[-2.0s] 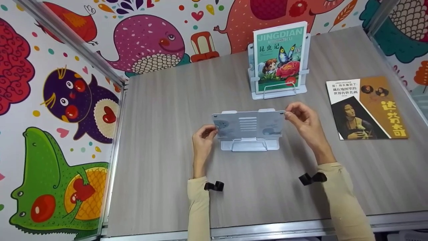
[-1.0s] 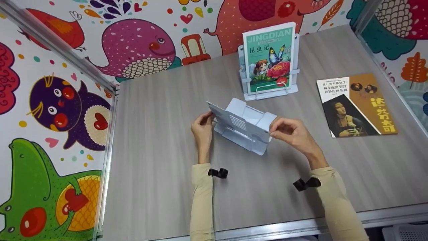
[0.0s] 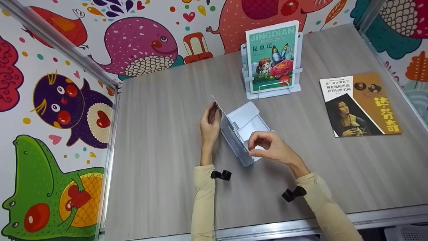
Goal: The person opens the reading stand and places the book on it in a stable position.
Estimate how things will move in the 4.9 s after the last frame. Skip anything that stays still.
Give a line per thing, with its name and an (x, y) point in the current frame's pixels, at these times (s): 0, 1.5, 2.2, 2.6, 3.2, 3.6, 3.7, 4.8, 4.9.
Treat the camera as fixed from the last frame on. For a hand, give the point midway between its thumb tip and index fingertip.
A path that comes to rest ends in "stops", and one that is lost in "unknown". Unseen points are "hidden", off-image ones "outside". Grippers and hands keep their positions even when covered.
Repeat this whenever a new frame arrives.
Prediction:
light blue metal reading stand: (239, 133) (239, 136) (241, 135) (243, 133) (248, 131) stops
left hand: (217, 109) (218, 107) (225, 104) (233, 102) (240, 99) (244, 98) stops
right hand: (250, 155) (253, 143) (256, 139) (257, 138) stops

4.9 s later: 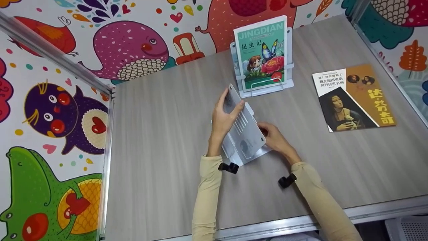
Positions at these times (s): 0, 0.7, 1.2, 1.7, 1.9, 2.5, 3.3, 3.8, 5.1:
light blue metal reading stand: (243, 129) (241, 128) (241, 128) (241, 128) (241, 128) (239, 130) (236, 128) (236, 126) (237, 121)
left hand: (235, 99) (220, 103) (223, 107) (222, 108) (222, 108) (213, 116) (207, 122) (205, 126) (208, 130)
right hand: (253, 137) (265, 145) (259, 152) (260, 151) (260, 152) (265, 148) (268, 131) (268, 120) (269, 108)

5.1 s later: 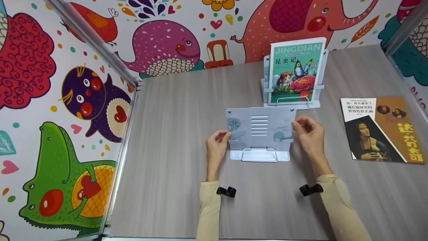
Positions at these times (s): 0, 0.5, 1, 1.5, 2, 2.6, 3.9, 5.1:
light blue metal reading stand: (260, 133) (260, 132) (260, 131) (258, 143) stops
brown and white Da Vinci book: (381, 129) (381, 129) (381, 129) (381, 129) (380, 129) (375, 131) (369, 139) (307, 106)
left hand: (229, 137) (229, 136) (229, 136) (256, 133) (336, 151) (348, 151) (328, 152) (265, 128)
right hand: (294, 125) (293, 123) (293, 120) (340, 123) (398, 137) (407, 147) unknown

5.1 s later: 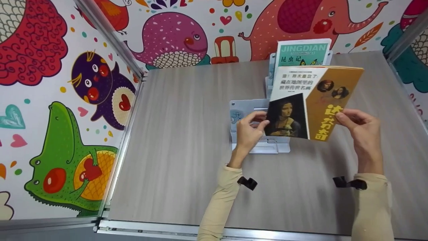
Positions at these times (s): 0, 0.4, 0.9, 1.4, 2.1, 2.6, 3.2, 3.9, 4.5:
light blue metal reading stand: (259, 131) (259, 131) (259, 131) (259, 131) (259, 131) (259, 131) (259, 131) (262, 144) (263, 144)
brown and white Da Vinci book: (310, 102) (284, 98) (270, 98) (262, 103) (261, 114) (262, 119) stops
left hand: (268, 121) (246, 117) (236, 117) (231, 122) (232, 130) (232, 132) (230, 143) stops
right hand: (338, 115) (312, 109) (297, 107) (291, 111) (288, 120) (289, 125) (292, 138) stops

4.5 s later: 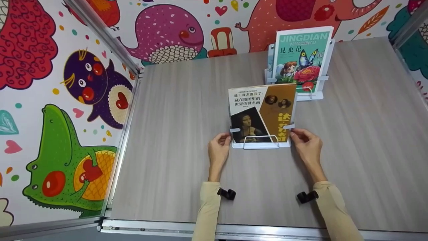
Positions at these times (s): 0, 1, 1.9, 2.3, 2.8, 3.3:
light blue metal reading stand: (261, 143) (242, 142) (231, 128) (230, 120) (228, 109) (226, 103)
brown and white Da Vinci book: (261, 114) (242, 113) (232, 101) (232, 95) (230, 87) (229, 82)
left hand: (230, 139) (214, 138) (208, 129) (209, 123) (210, 118) (210, 114)
right hand: (292, 135) (274, 131) (264, 121) (262, 117) (259, 113) (255, 109)

